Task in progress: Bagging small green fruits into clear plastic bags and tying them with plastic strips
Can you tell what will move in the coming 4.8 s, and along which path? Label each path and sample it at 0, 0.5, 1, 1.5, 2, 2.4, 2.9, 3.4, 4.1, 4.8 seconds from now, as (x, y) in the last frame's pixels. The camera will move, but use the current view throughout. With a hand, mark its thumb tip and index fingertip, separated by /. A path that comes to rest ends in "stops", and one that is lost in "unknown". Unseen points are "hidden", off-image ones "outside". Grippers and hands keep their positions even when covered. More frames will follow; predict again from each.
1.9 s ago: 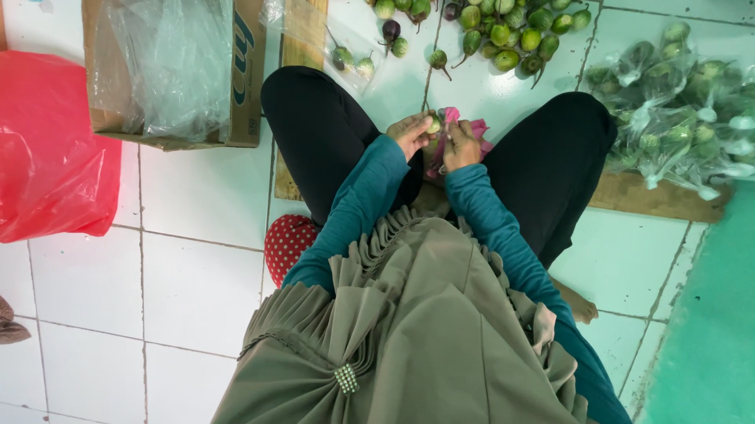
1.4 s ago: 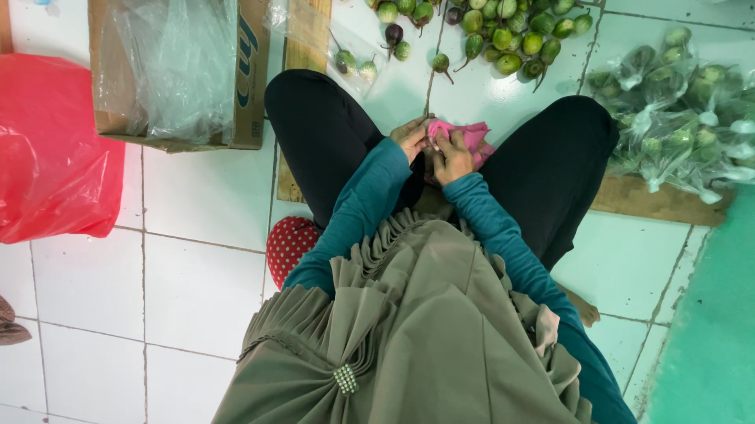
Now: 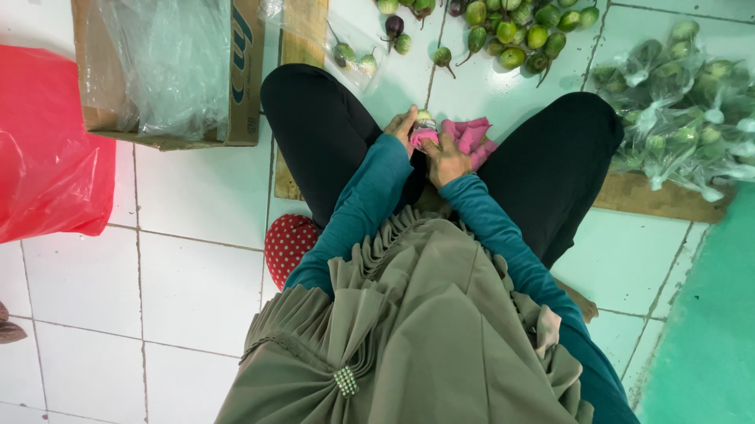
small green fruit with stem: (422, 118) (418, 119) (419, 120) (420, 119) (422, 118) (425, 120) (433, 131) (416, 117) (418, 114) (419, 111)
left hand: (418, 107)/(418, 116) (415, 106)/(416, 114) (415, 106)/(418, 114) (423, 110)/(423, 112) (418, 105)/(423, 108) (421, 106)/(430, 103) (437, 124)/(424, 101) (412, 106)/(418, 99) (422, 111)/(419, 108) (421, 111)/(419, 99)
right hand: (432, 151)/(423, 139) (429, 150)/(420, 136) (433, 145)/(423, 132) (438, 142)/(429, 127) (450, 134)/(448, 116) (451, 131)/(453, 111) (445, 143)/(444, 112) (450, 132)/(452, 111) (432, 136)/(430, 118) (433, 141)/(432, 118)

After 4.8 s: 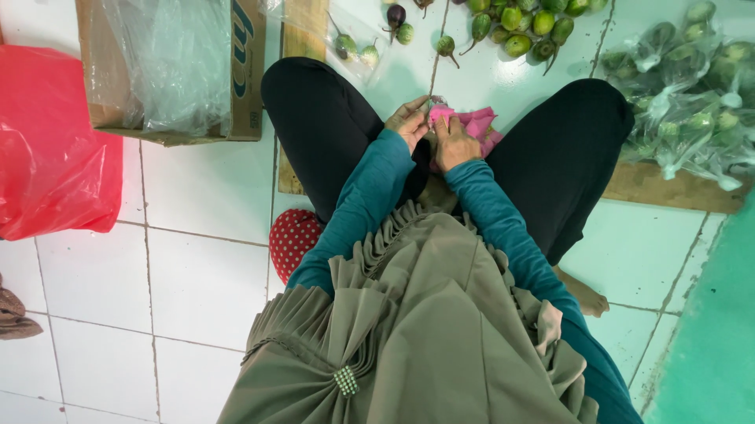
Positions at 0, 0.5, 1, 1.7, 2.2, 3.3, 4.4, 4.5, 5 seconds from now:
small green fruit with stem: (427, 107) (428, 105) (428, 104) (427, 107) (427, 107) (432, 118) (429, 135) (427, 132) (439, 118)
left hand: (429, 107)/(427, 95) (424, 101)/(421, 97) (426, 102)/(421, 95) (420, 104)/(415, 95) (424, 106)/(419, 96) (435, 123)/(424, 96) (428, 132)/(423, 101) (426, 133)/(423, 97) (358, 19)/(353, 3)
right hand: (442, 138)/(440, 114) (437, 138)/(433, 120) (440, 136)/(441, 116) (431, 145)/(425, 129) (433, 139)/(435, 117) (447, 141)/(447, 114) (444, 142)/(451, 122) stops

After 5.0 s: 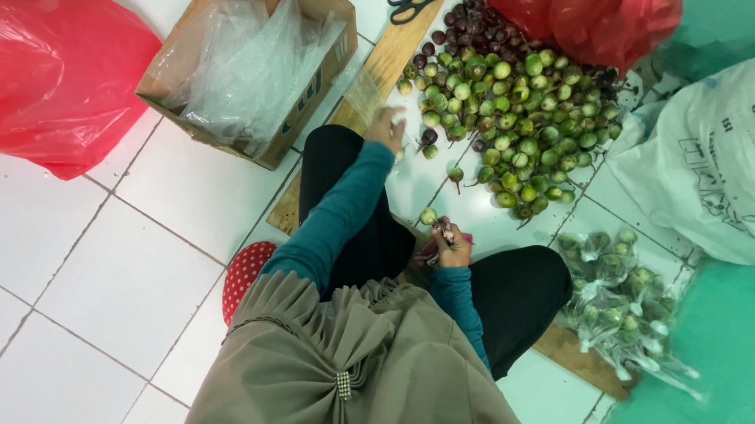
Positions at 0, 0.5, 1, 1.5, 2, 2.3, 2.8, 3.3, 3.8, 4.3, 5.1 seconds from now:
pink patterned cloth: (441, 238) (440, 241) (440, 246) (439, 245) (448, 251) (470, 189) (446, 193) (434, 231) (441, 230) stops
small green fruit with stem: (428, 217) (425, 219) (428, 222) (429, 222) (448, 194) (442, 189) hidden hidden hidden hidden hidden
small clear plastic bag with green fruits: (377, 112) (386, 133) (391, 130) (424, 129) (436, 180) (429, 186) (428, 196) (440, 183) (447, 192) (433, 207) (445, 256)
left hand: (401, 120)/(402, 109) (364, 88)/(366, 79) (371, 77)/(366, 76) (431, 157)/(436, 157) (434, 208)/(440, 208) (438, 203)/(442, 205) (438, 204)/(443, 207) (442, 200)/(448, 203) (444, 202)/(450, 204) (416, 207)/(426, 168) (438, 266)/(452, 266)
right hand: (433, 229)/(438, 227) (432, 232)/(437, 226) (437, 233)/(443, 229) (438, 233)/(446, 233) (468, 209)/(480, 211) (467, 204)/(472, 195) (458, 199)/(451, 182) (455, 214)/(472, 206) (419, 207)/(458, 185) (429, 199)/(437, 199) (505, 222)/(516, 216)

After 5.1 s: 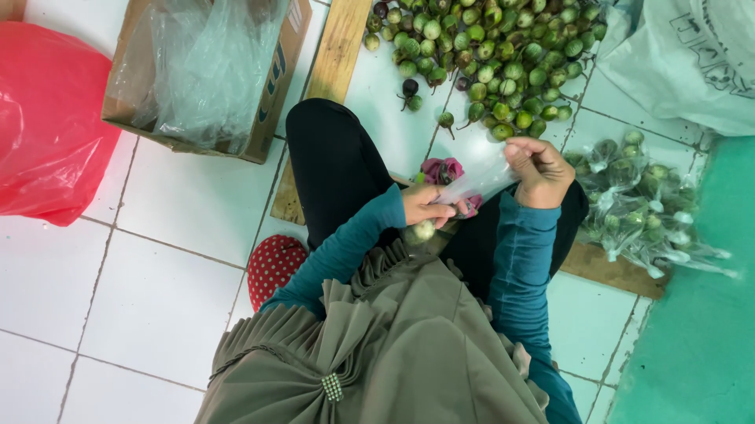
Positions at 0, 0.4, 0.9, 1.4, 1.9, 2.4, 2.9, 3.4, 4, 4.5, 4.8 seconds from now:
small clear plastic bag with green fruits: (458, 192) (451, 190) (459, 198) (457, 200) (451, 193) (451, 196) (450, 201) (434, 235) (441, 215) (436, 203) (433, 197)
left hand: (452, 209)/(466, 206) (453, 206)/(450, 215) (453, 218)/(441, 225) (449, 220)/(440, 226) (446, 212)/(440, 220) (450, 213)/(441, 227) (449, 218)/(440, 232) (444, 252)/(430, 257) (453, 211)/(441, 227) (446, 187)/(452, 173) (428, 182)/(438, 175)
right hand: (510, 145)/(520, 137) (477, 176)/(483, 166) (531, 177)/(526, 142) (518, 176)/(531, 147) (503, 182)/(521, 155) (489, 195)/(506, 165) (531, 172)/(536, 165) (449, 239)/(440, 221) (453, 200)/(449, 209) (451, 187)/(447, 192) (427, 197)/(439, 182)

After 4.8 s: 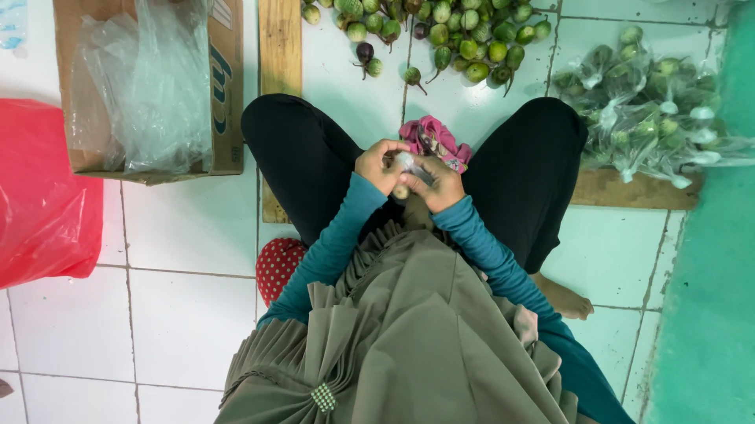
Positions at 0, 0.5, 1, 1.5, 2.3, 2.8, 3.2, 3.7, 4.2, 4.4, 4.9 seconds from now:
pink patterned cloth: (435, 141) (435, 141) (435, 141) (435, 141) (435, 141) (435, 141) (435, 141) (435, 141) (400, 149) (413, 150) (433, 148)
small clear plastic bag with green fruits: (406, 173) (417, 171) (412, 182) (416, 185) (486, 169) (667, 100) (606, 124) hidden hidden hidden hidden
left hand: (399, 158)/(407, 147) (420, 164)/(413, 161) (406, 160)/(404, 159) (412, 166)/(415, 159) (483, 172)/(494, 153) (646, 104)/(684, 69) (585, 131)/(605, 109) (452, 110)/(462, 92) (401, 131)/(403, 127) (399, 143)/(395, 129) (420, 136)/(418, 134)
right hand: (397, 177)/(406, 157) (422, 159)/(423, 155) (412, 166)/(416, 146) (410, 168)/(417, 150) (503, 146)/(500, 143) (728, 69)/(725, 50) (632, 120)/(630, 96) (482, 105)/(474, 94) (409, 141)/(403, 135) (420, 140)/(423, 122) (461, 124)/(458, 127)

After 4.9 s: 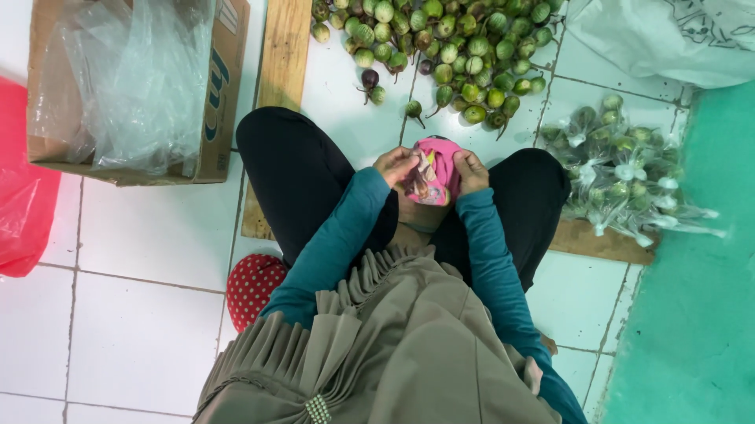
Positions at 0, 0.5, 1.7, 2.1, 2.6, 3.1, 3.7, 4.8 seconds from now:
pink patterned cloth: (432, 171) (431, 165) (430, 170) (438, 191) (438, 190) (459, 186) (453, 183) (421, 187)
left hand: (420, 157)/(417, 155) (415, 149)/(420, 152) (459, 210)/(469, 195) (416, 190)/(419, 175) (420, 211)/(420, 206) (456, 207)/(440, 198) (439, 202)/(415, 174) (429, 150)/(422, 152)
right hand: (459, 151)/(455, 153) (450, 158)/(447, 160) (446, 191)/(440, 183) (463, 187)/(431, 181) (480, 176)/(469, 184) (501, 186)/(496, 150) (465, 178)/(469, 180) (435, 199)/(439, 202)

